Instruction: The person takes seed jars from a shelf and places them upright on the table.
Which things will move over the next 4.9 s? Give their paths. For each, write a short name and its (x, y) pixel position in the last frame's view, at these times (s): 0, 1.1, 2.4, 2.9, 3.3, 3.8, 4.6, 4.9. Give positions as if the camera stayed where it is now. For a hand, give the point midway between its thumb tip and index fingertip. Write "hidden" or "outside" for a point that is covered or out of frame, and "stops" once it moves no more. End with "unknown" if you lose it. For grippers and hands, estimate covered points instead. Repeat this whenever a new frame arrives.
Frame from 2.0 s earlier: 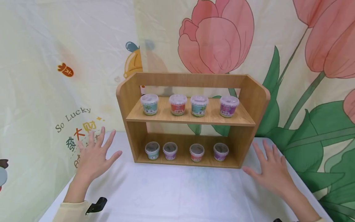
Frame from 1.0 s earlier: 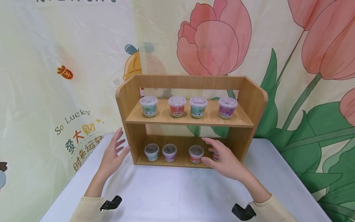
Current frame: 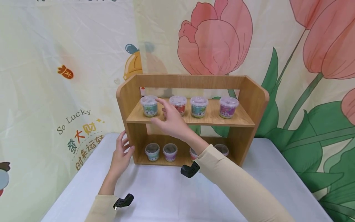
seed jar with teal label: (149, 105) (148, 105) (150, 110) (152, 116) (155, 126) (156, 136) (153, 152) (150, 157)
right hand: (151, 109) (144, 104) (145, 111) (147, 116) (150, 127) (151, 137) (147, 154) (146, 159)

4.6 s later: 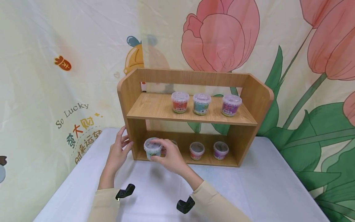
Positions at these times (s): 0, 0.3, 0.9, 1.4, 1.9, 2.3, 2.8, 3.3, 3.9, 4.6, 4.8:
seed jar with teal label: (153, 149) (150, 154) (146, 161) (144, 167) stops
right hand: (148, 151) (146, 156) (141, 164) (138, 169) (138, 170) (140, 170) (149, 161) (163, 136) (182, 110) (176, 105) (174, 103)

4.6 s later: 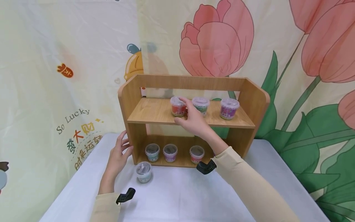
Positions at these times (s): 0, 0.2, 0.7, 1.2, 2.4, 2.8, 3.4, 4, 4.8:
seed jar with red label: (179, 107) (178, 107) (176, 107) (175, 108) (166, 129) (167, 139) (166, 148) (166, 153) (162, 165)
right hand: (175, 108) (173, 107) (171, 107) (170, 109) (163, 132) (162, 141) (161, 150) (161, 156) (158, 167)

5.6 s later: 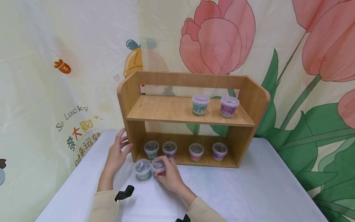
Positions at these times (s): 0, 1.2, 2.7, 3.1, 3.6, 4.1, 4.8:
right hand: (155, 169) (165, 160) (202, 106) (199, 104) (195, 103) (195, 105) (190, 110)

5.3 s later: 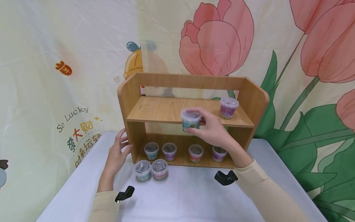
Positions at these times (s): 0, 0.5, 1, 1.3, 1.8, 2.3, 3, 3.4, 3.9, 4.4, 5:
seed jar with teal label: (191, 120) (188, 135) (184, 150) (182, 157) (179, 165) (177, 169) stops
right hand: (185, 121) (184, 137) (179, 152) (178, 159) (173, 168) (173, 172) (173, 174) (183, 159) (217, 115) (230, 100) (226, 105)

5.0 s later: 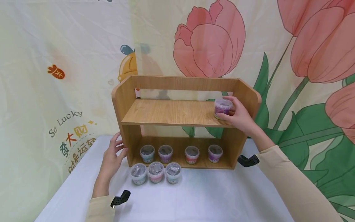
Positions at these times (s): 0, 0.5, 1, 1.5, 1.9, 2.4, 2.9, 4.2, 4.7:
seed jar with purple label: (223, 109) (223, 109) (224, 108) (221, 108) (220, 111) (220, 118) (220, 134) (200, 167) (196, 170)
right hand: (220, 106) (218, 107) (220, 105) (217, 106) (216, 109) (216, 117) (215, 134) (196, 169) (191, 172)

